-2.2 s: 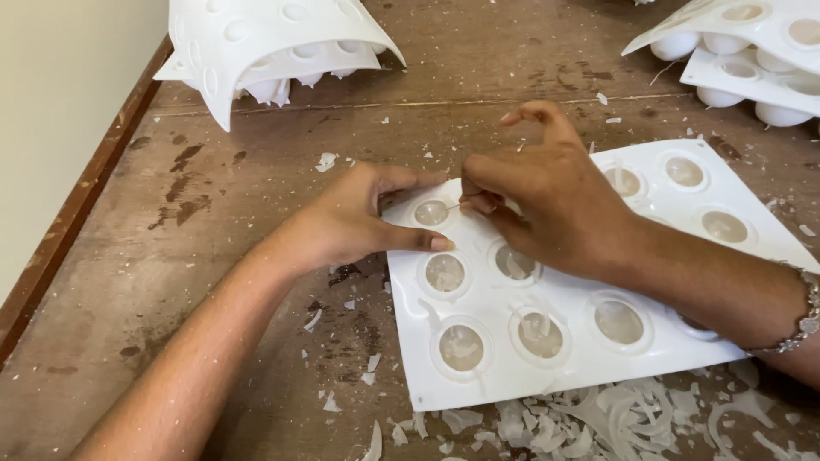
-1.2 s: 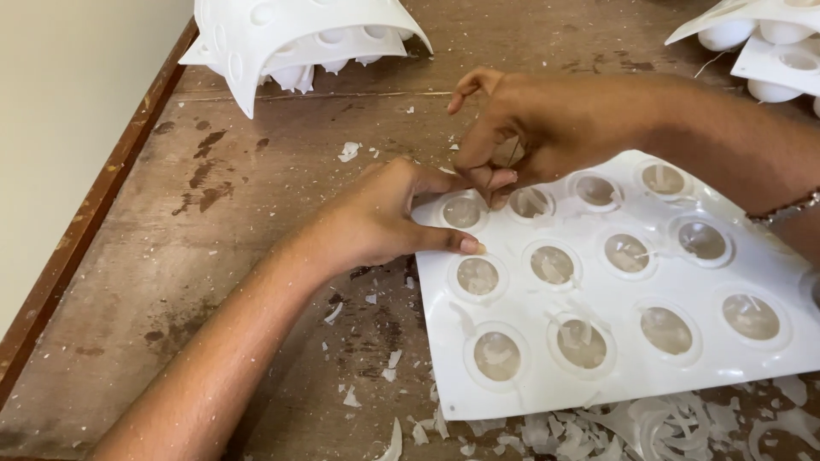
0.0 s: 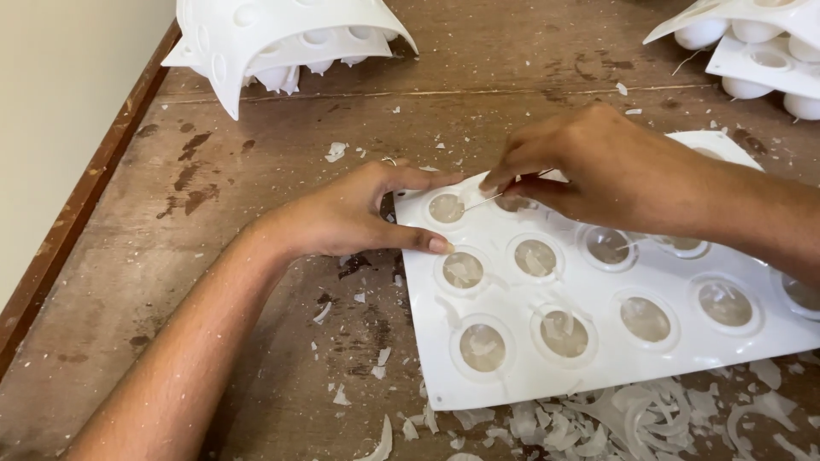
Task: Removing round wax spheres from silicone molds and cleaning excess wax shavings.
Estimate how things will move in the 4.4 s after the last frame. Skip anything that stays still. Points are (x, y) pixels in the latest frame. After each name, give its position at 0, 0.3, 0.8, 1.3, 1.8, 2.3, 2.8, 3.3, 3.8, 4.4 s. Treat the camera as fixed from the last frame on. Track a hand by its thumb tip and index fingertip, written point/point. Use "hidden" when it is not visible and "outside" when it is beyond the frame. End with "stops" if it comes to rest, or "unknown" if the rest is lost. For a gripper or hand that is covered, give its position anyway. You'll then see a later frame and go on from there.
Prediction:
long metal needle: (493, 197) (487, 211) (452, 225) hidden hidden hidden hidden (507, 90) (486, 161) (484, 154)
left hand: (441, 262)/(454, 181) (442, 260)/(455, 183) (440, 261)/(455, 193) (440, 260)/(450, 197) (436, 261)/(442, 188) (440, 260)/(445, 204) (443, 264)/(449, 198) (452, 218)/(460, 191) (432, 178)/(418, 198) (423, 188)/(429, 205)
right hand: (512, 201)/(495, 187) (529, 207)/(503, 192) (485, 225)/(477, 217) (466, 217)/(463, 222) (453, 226)/(468, 225) (469, 215)/(466, 205) (497, 183)/(492, 176) (541, 90)/(534, 81) (512, 162)/(504, 156) (502, 157)/(485, 149)

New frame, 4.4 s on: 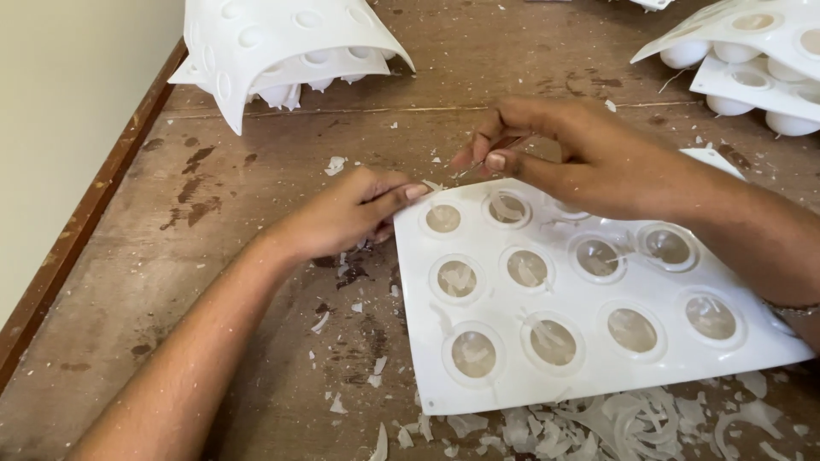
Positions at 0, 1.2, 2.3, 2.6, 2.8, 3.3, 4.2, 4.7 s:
long metal needle: (477, 165) (517, 345) hidden hidden (537, 267) (505, 277) (500, 269) (509, 288)
left hand: (419, 197)/(425, 214) (428, 358)/(461, 189) (433, 392)/(481, 200) (437, 377)/(476, 200) (456, 372)/(473, 197) (437, 321)/(469, 198) stops
right hand: (493, 168)/(477, 160) (571, 338)/(535, 328) (545, 455)/(500, 390) (531, 365)/(487, 331) (568, 285)/(543, 255) (544, 281)/(521, 267) (536, 292)/(525, 269) (490, 258)/(474, 250)

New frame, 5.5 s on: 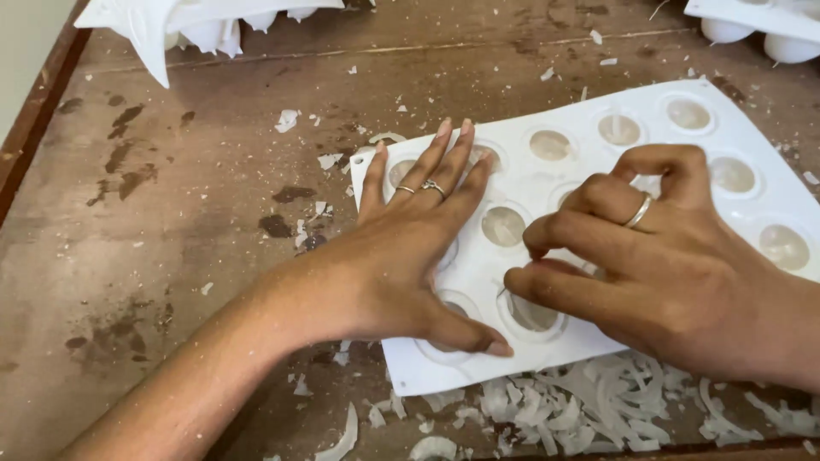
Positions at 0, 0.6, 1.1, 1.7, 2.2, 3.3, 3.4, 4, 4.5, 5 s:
white silicone sphere mold: (574, 230) (577, 237) (577, 234) (558, 234) (613, 248) (587, 150) (608, 127) (547, 163) (627, 179) (667, 55)
long metal needle: (502, 292) (582, 308) (589, 285) hidden hidden hidden hidden hidden hidden hidden
left hand: (493, 355)/(471, 152) (490, 352)/(482, 153) (497, 337)/(481, 161) (339, 271)/(393, 268) (344, 384)/(390, 341) (338, 51)/(356, 69) (347, 74)/(370, 87) (298, 75)/(326, 78) (369, 66)/(382, 87) (283, 19)/(317, 47)
right hand: (551, 300)/(522, 282) (616, 298)/(586, 297) (637, 272)/(609, 278) (807, 176)/(803, 144) outside outside outside outside outside outside

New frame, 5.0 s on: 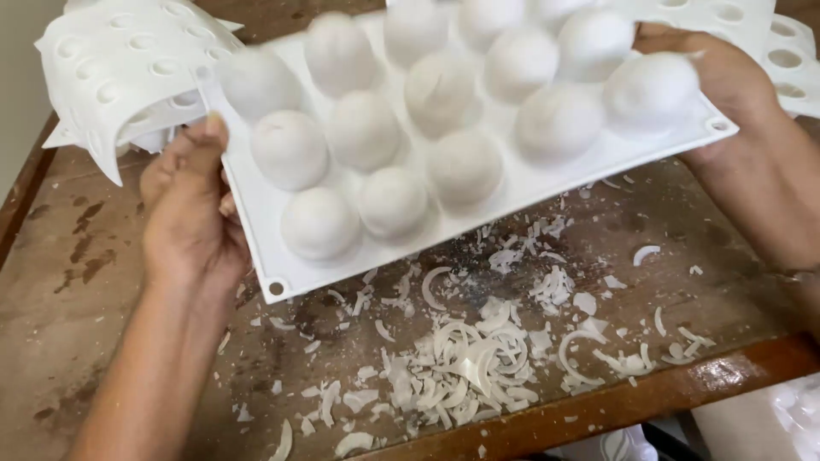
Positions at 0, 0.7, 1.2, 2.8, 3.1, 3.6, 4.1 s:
white silicone sphere mold: (442, 109) (401, 139) (430, 175) (412, 158) (417, 175) (406, 168) (407, 176)
left hand: (220, 118)/(241, 129) (203, 128)/(213, 132) (268, 328)/(276, 268) (446, 215)/(457, 168) (519, 241)/(524, 175) (492, 146)/(499, 150) (511, 170)/(500, 125)
right hand: (636, 45)/(606, 41) (582, 42)/(562, 58) (680, 199)/(657, 171) (623, 291)/(599, 173) (582, 239)/(558, 166) (538, 189)/(515, 134) (540, 185)/(532, 136)

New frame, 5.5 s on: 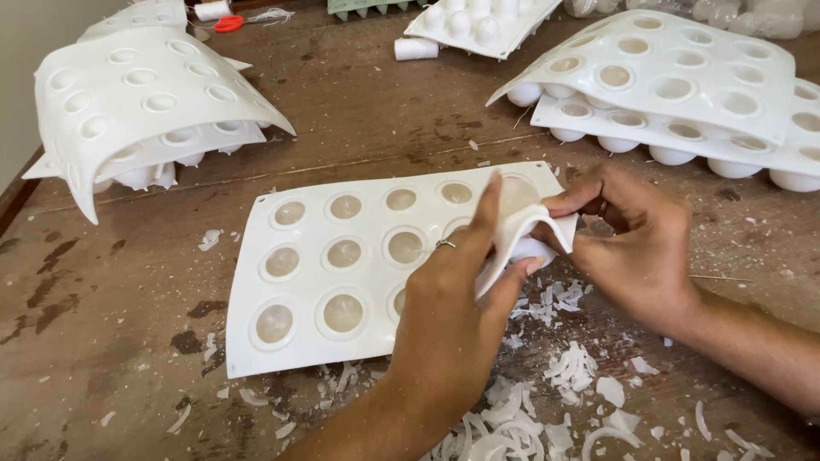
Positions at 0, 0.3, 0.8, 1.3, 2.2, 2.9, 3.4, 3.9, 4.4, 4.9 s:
white silicone sphere mold: (402, 256) (402, 254) (408, 256) (393, 253) (384, 261) (382, 252) (383, 254) (391, 252) (401, 249) (403, 246)
round white wax sphere: (515, 201) (519, 210) (575, 246) (701, 229) (548, 339) stops
left hand: (526, 262)/(482, 171) (518, 287)/(483, 188) (497, 299)/(526, 229) (464, 248)/(469, 192) (498, 284)/(492, 193) (501, 256)/(481, 203) (454, 240)/(441, 190) (454, 284)/(432, 181) (465, 304)/(445, 207) (506, 296)/(489, 226)
right hand: (544, 217)/(556, 205) (550, 236)/(568, 212) (588, 269)/(573, 228) (707, 232)/(652, 208) (541, 279)/(513, 213) (543, 234)/(526, 188) (506, 198)/(499, 169) (497, 190)/(496, 165) (498, 193)/(507, 184) (500, 198)/(508, 186)

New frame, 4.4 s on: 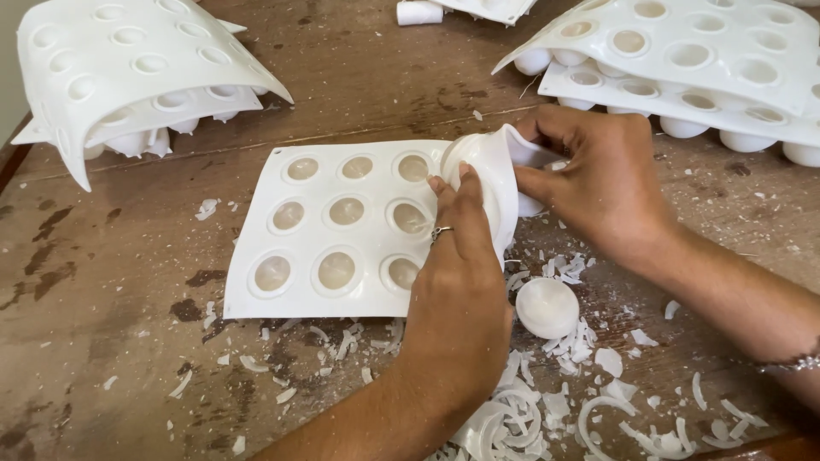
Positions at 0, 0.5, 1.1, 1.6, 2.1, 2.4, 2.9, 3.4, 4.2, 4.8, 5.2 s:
white silicone sphere mold: (404, 224) (406, 221) (425, 233) (418, 231) (398, 226) (401, 218) (408, 233) (370, 242) (388, 261) (393, 257) (390, 253)
round white wax sphere: hidden (461, 150) (426, 273) (421, 274) (690, 3) (625, 253) (639, 336) stops
left hand: (470, 281)/(451, 178) (513, 272)/(497, 199) (555, 308)/(581, 210) (543, 341)/(542, 312) (460, 201)/(469, 146) (411, 166)/(427, 133) (415, 178)/(434, 167) (495, 186)/(533, 113) (506, 268)/(468, 237) (463, 230)/(448, 223) (478, 229)/(460, 230)
right hand: (505, 166)/(515, 156) (508, 171)/(516, 159) (609, 186)/(572, 163) (450, 303)/(423, 263) (758, 25)/outside (618, 223)/(571, 201) (615, 228)/(597, 141) (523, 228)/(504, 144) (550, 255)/(505, 201) (514, 213)/(490, 162) (507, 207)/(488, 157)

